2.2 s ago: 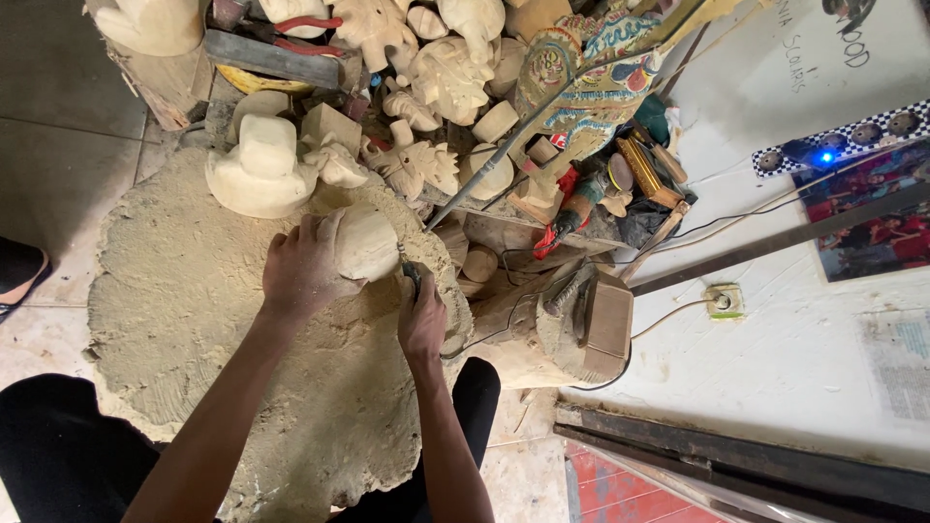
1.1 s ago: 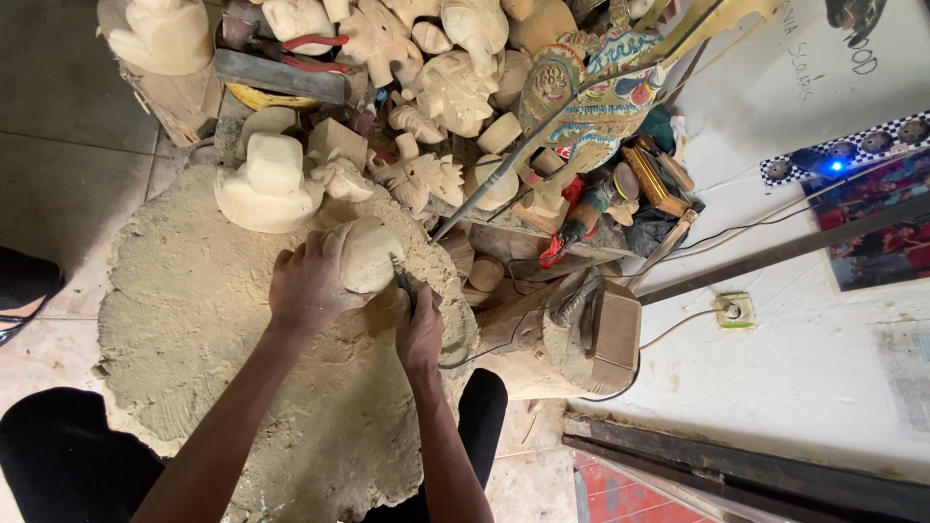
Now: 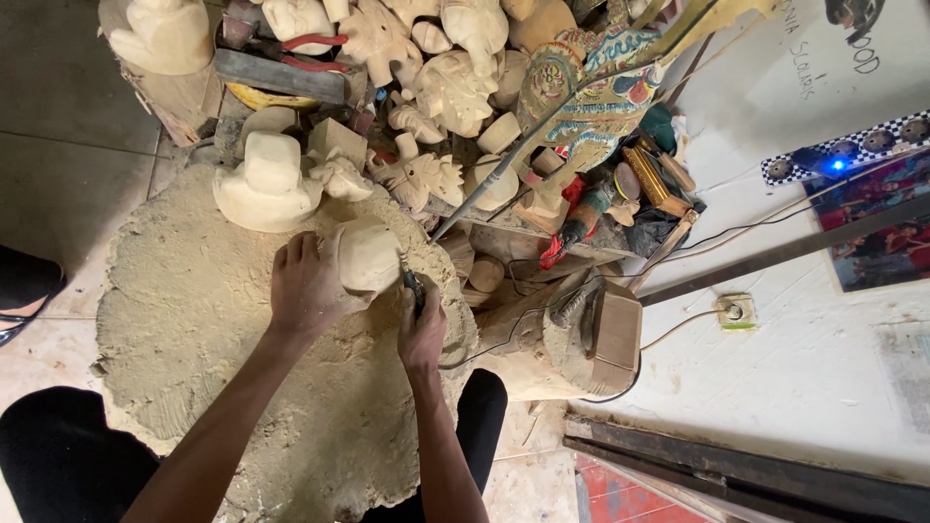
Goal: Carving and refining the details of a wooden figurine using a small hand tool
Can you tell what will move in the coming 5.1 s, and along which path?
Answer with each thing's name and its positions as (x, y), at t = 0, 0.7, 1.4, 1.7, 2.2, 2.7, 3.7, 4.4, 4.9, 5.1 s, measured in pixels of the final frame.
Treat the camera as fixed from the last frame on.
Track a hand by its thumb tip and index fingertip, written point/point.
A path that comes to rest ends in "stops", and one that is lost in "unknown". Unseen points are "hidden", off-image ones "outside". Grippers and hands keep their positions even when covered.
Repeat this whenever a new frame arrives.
small corded rotary carving tool: (411, 282) (410, 280) (400, 286) (392, 288) (395, 287) (413, 283) (391, 287) (391, 283) (408, 278) (411, 280)
right hand: (408, 291)/(415, 277) (404, 292)/(413, 277) (392, 303)/(403, 287) (387, 306)/(396, 294) (389, 300)/(396, 289) (404, 292)/(406, 290) (392, 304)/(395, 296) (389, 296)/(392, 287) (405, 288)/(410, 283) (405, 286)/(412, 294)

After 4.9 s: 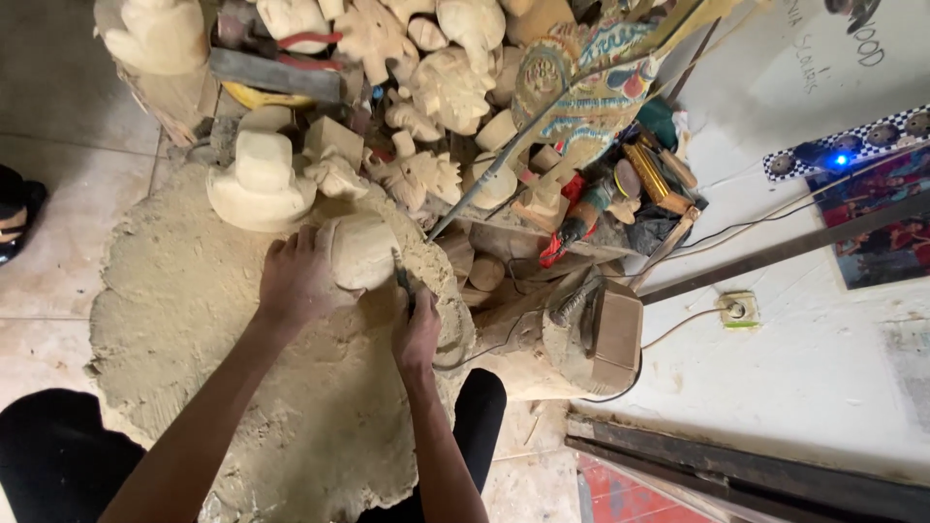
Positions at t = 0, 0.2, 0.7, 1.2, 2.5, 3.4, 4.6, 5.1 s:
small corded rotary carving tool: (403, 278) (405, 279) (391, 279) (389, 283) (389, 289) (387, 286) (384, 289) (412, 276)
left hand: (359, 295)/(333, 221) (362, 290)/(328, 231) (360, 290)/(333, 222) (350, 276)/(328, 219) (357, 301)/(345, 227) stops
right hand: (400, 288)/(404, 282) (399, 285)/(407, 294) (389, 296)/(396, 288) (383, 302)/(389, 292) (378, 299)/(390, 286) (382, 299)/(390, 295) (377, 301)/(384, 300) (406, 287)/(409, 282)

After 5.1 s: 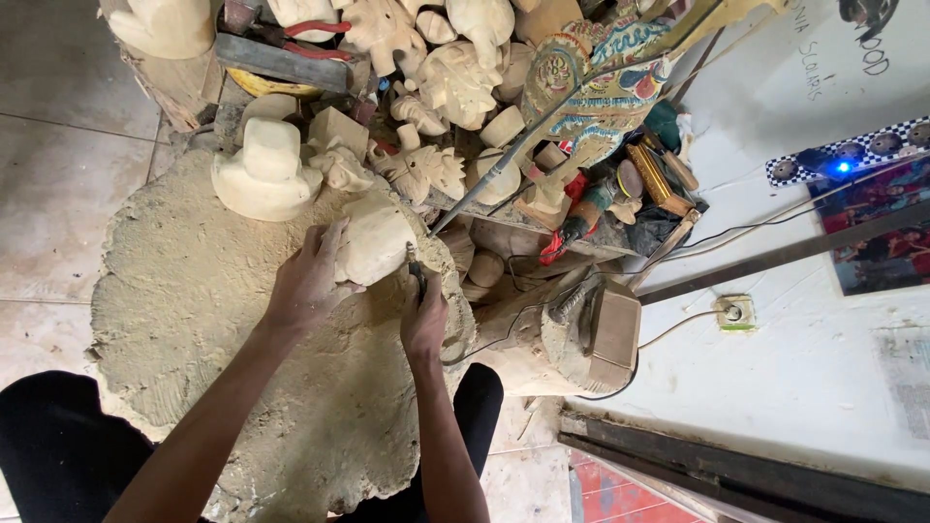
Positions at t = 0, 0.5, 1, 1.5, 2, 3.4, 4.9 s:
small corded rotary carving tool: (416, 270) (407, 272) (377, 292) (380, 286) (407, 274) (419, 273) (410, 275)
left hand: (355, 292)/(344, 218) (356, 292)/(343, 220) (359, 290)/(349, 228) (359, 291)/(349, 231) (360, 292)/(350, 233) (364, 289)/(351, 236) (363, 291)/(350, 242)
right hand: (409, 280)/(412, 276) (400, 283)/(404, 275) (370, 301)/(377, 290) (375, 299)/(380, 293) (401, 284)/(406, 278) stops

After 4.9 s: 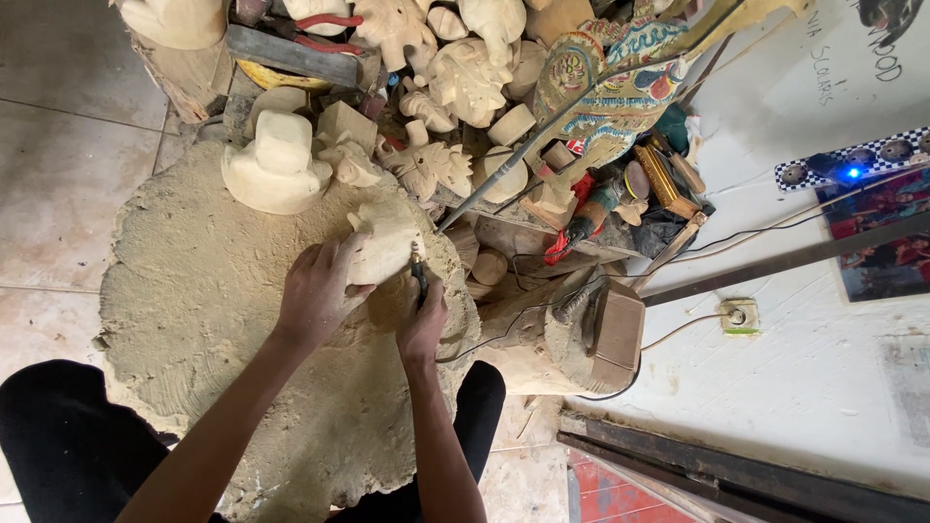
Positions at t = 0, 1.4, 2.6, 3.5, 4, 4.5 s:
left hand: (371, 286)/(360, 238) (372, 284)/(360, 231) (367, 286)/(365, 223) (392, 279)/(381, 211) stops

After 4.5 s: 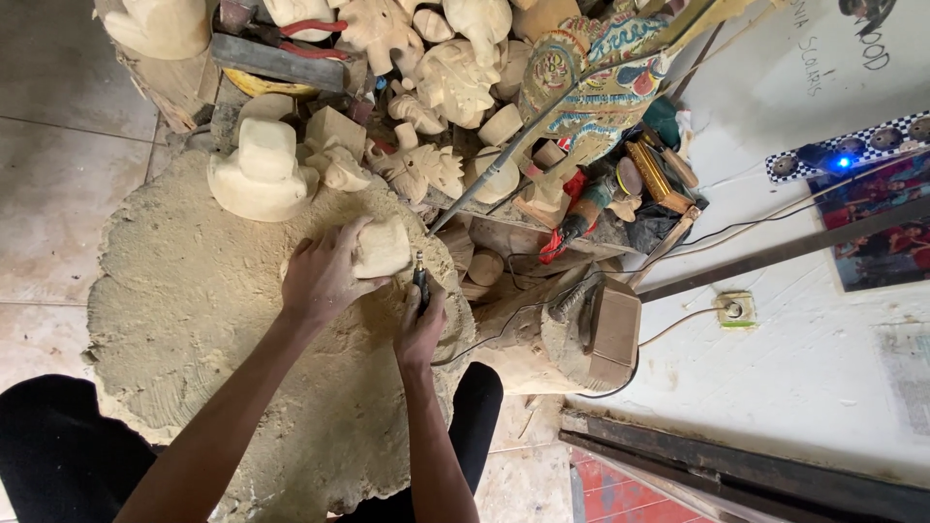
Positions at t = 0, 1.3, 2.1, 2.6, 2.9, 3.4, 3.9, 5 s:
small corded rotary carving tool: (420, 280) (410, 269) (408, 270) (406, 272) (384, 284) (414, 270) (406, 273) (394, 276)
right hand: (413, 289)/(420, 277) (406, 275)/(407, 269) (401, 274)/(405, 266) (397, 279)/(401, 268) (374, 285)/(379, 283) (408, 276)/(411, 266) (397, 278)/(404, 267) (387, 284)/(391, 273)

